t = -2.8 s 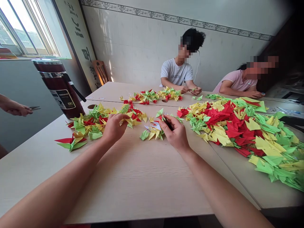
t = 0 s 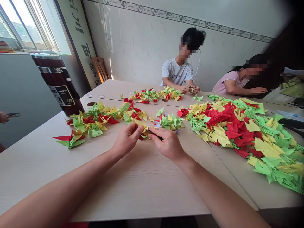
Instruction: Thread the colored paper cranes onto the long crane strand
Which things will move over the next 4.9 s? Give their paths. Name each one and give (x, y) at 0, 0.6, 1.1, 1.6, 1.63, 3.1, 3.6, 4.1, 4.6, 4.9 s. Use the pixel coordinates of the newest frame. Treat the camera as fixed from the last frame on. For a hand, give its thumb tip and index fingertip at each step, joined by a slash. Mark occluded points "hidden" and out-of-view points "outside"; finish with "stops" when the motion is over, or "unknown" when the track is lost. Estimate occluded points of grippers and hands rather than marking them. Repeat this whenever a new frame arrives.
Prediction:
black thread snips: (155, 134) (159, 132) (158, 132) (176, 119) (176, 119) (154, 133) stops
yellow paper crane: (143, 127) (150, 129) (147, 134) (165, 121) (165, 121) hidden hidden hidden hidden hidden
left hand: (146, 125)/(144, 131) (150, 131)/(151, 125) (150, 133)/(148, 134) (133, 124)/(137, 116) (133, 125)/(137, 117) (145, 127)/(143, 118) (147, 130)/(149, 128) (146, 129)/(146, 128) (142, 125)/(139, 125) (142, 125)/(141, 125)
right hand: (150, 133)/(144, 129) (150, 131)/(150, 132) (149, 133)/(149, 133) (170, 117)/(170, 116) (170, 117)/(170, 116) (149, 134)/(145, 127) (151, 134)/(145, 127) (151, 134)/(145, 128) (148, 133)/(144, 129) (148, 132)/(144, 128)

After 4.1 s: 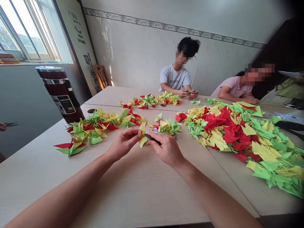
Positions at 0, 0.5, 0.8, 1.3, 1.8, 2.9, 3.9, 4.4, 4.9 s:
black thread snips: (152, 139) (152, 139) (153, 139) (153, 139) (160, 135) (153, 141) (154, 139) (153, 140) (157, 135)
yellow paper crane: (143, 135) (138, 132) (138, 133) (139, 133) (145, 138) (145, 140) (139, 132) (142, 135) (144, 141)
left hand: (144, 136)/(145, 135) (140, 132)/(138, 132) (140, 132)/(140, 132) (142, 133)/(140, 134) (143, 135)/(144, 133) (148, 141)/(147, 142) (142, 134)/(140, 132) (146, 137)/(143, 137) (147, 142)/(145, 127)
right hand: (149, 140)/(144, 135) (146, 139)/(142, 136) (147, 139)/(142, 135) (147, 139)/(143, 136) (150, 135)/(151, 127) (147, 140)/(146, 141) (147, 140)/(144, 132) (147, 140)/(143, 135) (150, 135)/(151, 126)

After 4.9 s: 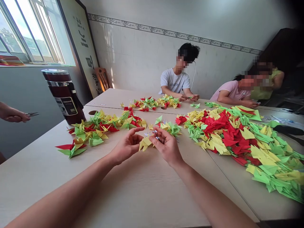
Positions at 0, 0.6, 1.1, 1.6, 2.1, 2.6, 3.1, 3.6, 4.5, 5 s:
black thread snips: (158, 137) (169, 130) (171, 131) (161, 134) (154, 138) (158, 137) (151, 145) (155, 140) (156, 144) (159, 137)
yellow paper crane: (145, 143) (154, 134) hidden hidden hidden hidden hidden hidden hidden hidden
green paper crane: hidden hidden hidden (138, 127) (147, 136) (142, 125) (138, 129) (140, 131) (146, 140) (152, 142)
left hand: (148, 144)/(146, 130) (138, 134)/(136, 130) (132, 130)/(133, 132) (133, 130)/(134, 121) (141, 135)/(145, 130) (138, 129)/(136, 128) (138, 132)/(135, 132) (143, 133)/(137, 134) (146, 136)/(145, 141) (120, 126)/(120, 123)
right hand: (150, 137)/(152, 128) (161, 129)/(160, 129) (165, 127)/(164, 128) (156, 134)/(154, 126) (152, 138)/(147, 132) (152, 136)/(150, 128) (145, 146)/(140, 138) (149, 139)/(146, 132) (150, 143)/(146, 138) (155, 138)/(153, 136)

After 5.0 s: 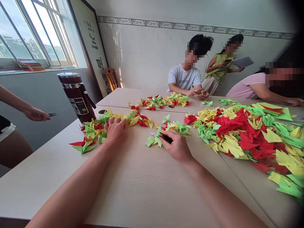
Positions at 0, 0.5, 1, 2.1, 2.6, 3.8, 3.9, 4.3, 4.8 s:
black thread snips: (166, 137) (166, 137) (159, 140) (161, 140) (158, 143) (163, 141) (164, 139) (163, 140) (161, 142)
green paper crane: hidden hidden (148, 139) (146, 134) (147, 133) (153, 142) stops
left hand: (127, 125)/(128, 121) (121, 123)/(125, 124) (143, 136)/(149, 130) (147, 129)/(143, 134) (147, 131)/(143, 132) (151, 133)/(149, 124) (153, 137)/(155, 129) (156, 141)/(156, 140) (156, 141)/(154, 142)
right hand: (161, 137)/(159, 135) (159, 137)/(158, 132) (156, 141)/(152, 132) (156, 141)/(152, 132) (153, 144)/(149, 140) (156, 141)/(155, 139) (158, 139)/(156, 138) (154, 141)/(154, 134) (155, 141)/(155, 142)

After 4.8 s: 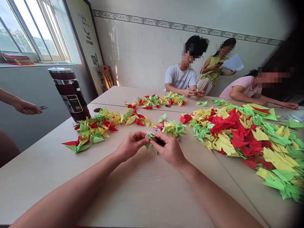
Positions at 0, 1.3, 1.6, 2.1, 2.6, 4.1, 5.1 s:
black thread snips: (158, 141) (169, 129) (169, 130) (153, 138) (156, 138) (157, 139) (170, 129)
yellow paper crane: hidden hidden (135, 127) (145, 129) (145, 127) (146, 134) (168, 148)
left hand: (152, 140)/(151, 141) (134, 122)/(137, 122) (137, 129)/(138, 124) (146, 136)/(148, 130) (148, 136)/(148, 133) (146, 132)/(143, 133) (129, 125)/(130, 118)
right hand: (152, 140)/(152, 141) (165, 128)/(164, 124) (163, 131)/(163, 123) (152, 140)/(148, 132) (153, 139)/(149, 130) (154, 138)/(149, 133) (166, 129)/(165, 130)

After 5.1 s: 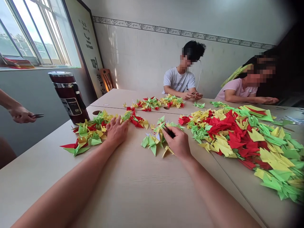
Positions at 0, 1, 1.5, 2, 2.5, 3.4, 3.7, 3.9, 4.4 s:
black thread snips: (168, 132) (155, 139) (151, 140) (150, 140) (150, 140) (158, 140) stops
green paper crane: (126, 117) (141, 130) (144, 132) (144, 132) (144, 133) (141, 132) (145, 137) stops
left hand: (128, 128)/(129, 121) (144, 138)/(145, 136) (147, 140)/(149, 138) (148, 141)/(148, 138) (147, 140)/(148, 139) (139, 132)/(138, 130) (143, 137)/(142, 135) stops
right hand: (164, 131)/(164, 132) (152, 141)/(150, 131) (151, 143)/(148, 136) (152, 142)/(149, 137) (152, 143)/(150, 138) (153, 140)/(150, 133) (151, 142)/(148, 137) stops

